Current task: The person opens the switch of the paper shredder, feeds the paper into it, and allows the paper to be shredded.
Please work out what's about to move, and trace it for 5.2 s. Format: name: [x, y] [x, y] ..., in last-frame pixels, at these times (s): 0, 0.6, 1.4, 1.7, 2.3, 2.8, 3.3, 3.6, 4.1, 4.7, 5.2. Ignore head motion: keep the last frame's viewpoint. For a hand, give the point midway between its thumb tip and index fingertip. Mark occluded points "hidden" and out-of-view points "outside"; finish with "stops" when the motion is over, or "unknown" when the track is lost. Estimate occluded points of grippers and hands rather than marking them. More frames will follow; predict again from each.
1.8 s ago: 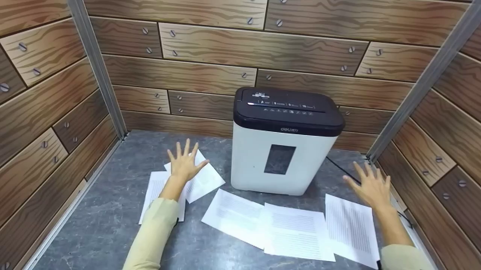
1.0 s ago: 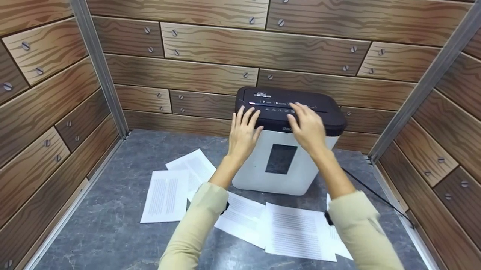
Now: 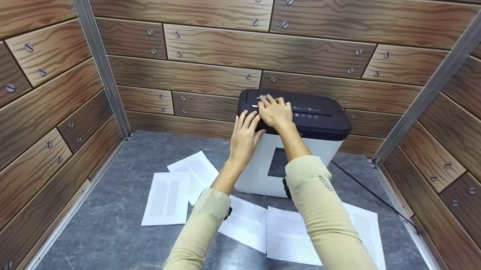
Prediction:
left hand: [269, 128] [267, 127] [266, 127] [266, 127] [267, 128] [266, 128] [267, 129] [266, 128] [264, 140] [274, 231] [273, 233]

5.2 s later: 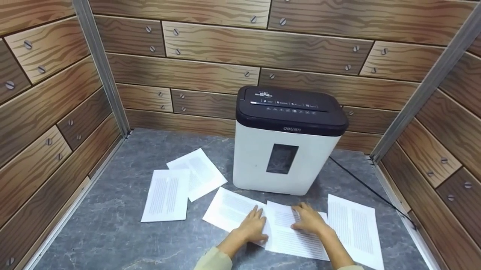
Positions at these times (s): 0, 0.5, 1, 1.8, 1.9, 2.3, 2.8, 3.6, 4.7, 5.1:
printed white paper sheet: [298, 230] [294, 229] [290, 218] [285, 191] [284, 188] [284, 181] [286, 174] [296, 155] [312, 110] [315, 107]
left hand: [272, 228] [275, 212] [272, 197] [264, 187] [263, 186] [262, 177] [263, 168] [268, 150] [276, 108] [277, 104]
right hand: [297, 217] [297, 208] [309, 198] [315, 186] [315, 185] [318, 178] [322, 170] [333, 151] [348, 105] [345, 104]

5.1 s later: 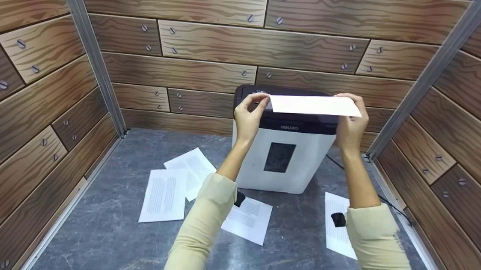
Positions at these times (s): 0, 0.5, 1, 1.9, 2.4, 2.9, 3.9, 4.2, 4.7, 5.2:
printed white paper sheet: [312, 105] [310, 105] [304, 106] [300, 110] [294, 100] [294, 100] hidden hidden hidden hidden
left hand: [274, 103] [273, 103] [274, 106] [274, 109] [267, 121] [265, 123] [263, 125] [258, 142] [243, 211] [243, 217]
right hand: [342, 103] [337, 103] [331, 108] [329, 114] [330, 126] [330, 127] [331, 128] [326, 141] [268, 199] [269, 212]

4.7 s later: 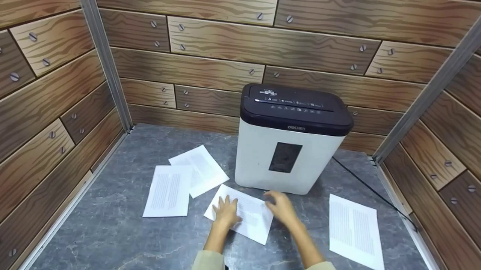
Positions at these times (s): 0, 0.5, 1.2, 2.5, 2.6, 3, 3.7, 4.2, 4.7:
printed white paper sheet: [240, 214] [246, 217] [254, 223] [266, 182] [266, 184] [269, 182] [280, 173] [294, 153] [313, 129]
left hand: [247, 210] [246, 216] [233, 209] [251, 189] [251, 189] [252, 185] [260, 174] [270, 153] [283, 128]
right hand: [272, 199] [272, 212] [278, 211] [296, 193] [296, 193] [299, 189] [308, 181] [322, 162] [339, 134]

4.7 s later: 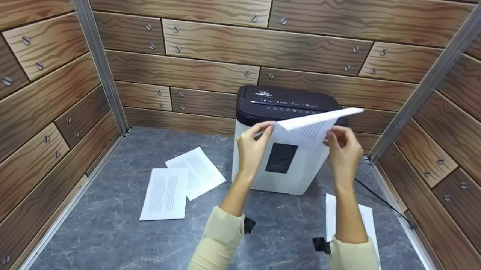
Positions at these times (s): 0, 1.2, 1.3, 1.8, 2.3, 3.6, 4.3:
printed white paper sheet: [307, 130] [306, 114] [310, 112] [306, 112] [303, 113] [295, 109] [292, 101]
left hand: [278, 129] [279, 103] [280, 104] [278, 105] [275, 105] [273, 123] [271, 125]
right hand: [333, 134] [330, 109] [331, 107] [330, 105] [326, 109] [326, 124] [324, 128]

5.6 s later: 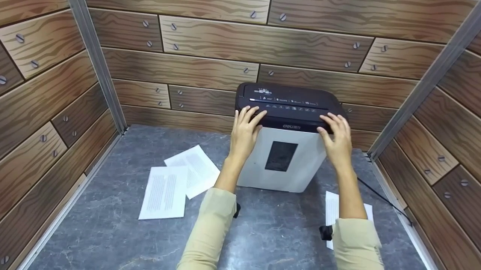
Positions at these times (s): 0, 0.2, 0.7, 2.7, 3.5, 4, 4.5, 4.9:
printed white paper sheet: [337, 215] [337, 215] [337, 215] hidden [281, 228] [279, 228] [279, 221] [282, 207]
left hand: [270, 123] [270, 123] [270, 124] [270, 219] [263, 227] [262, 226] [263, 209] [271, 193]

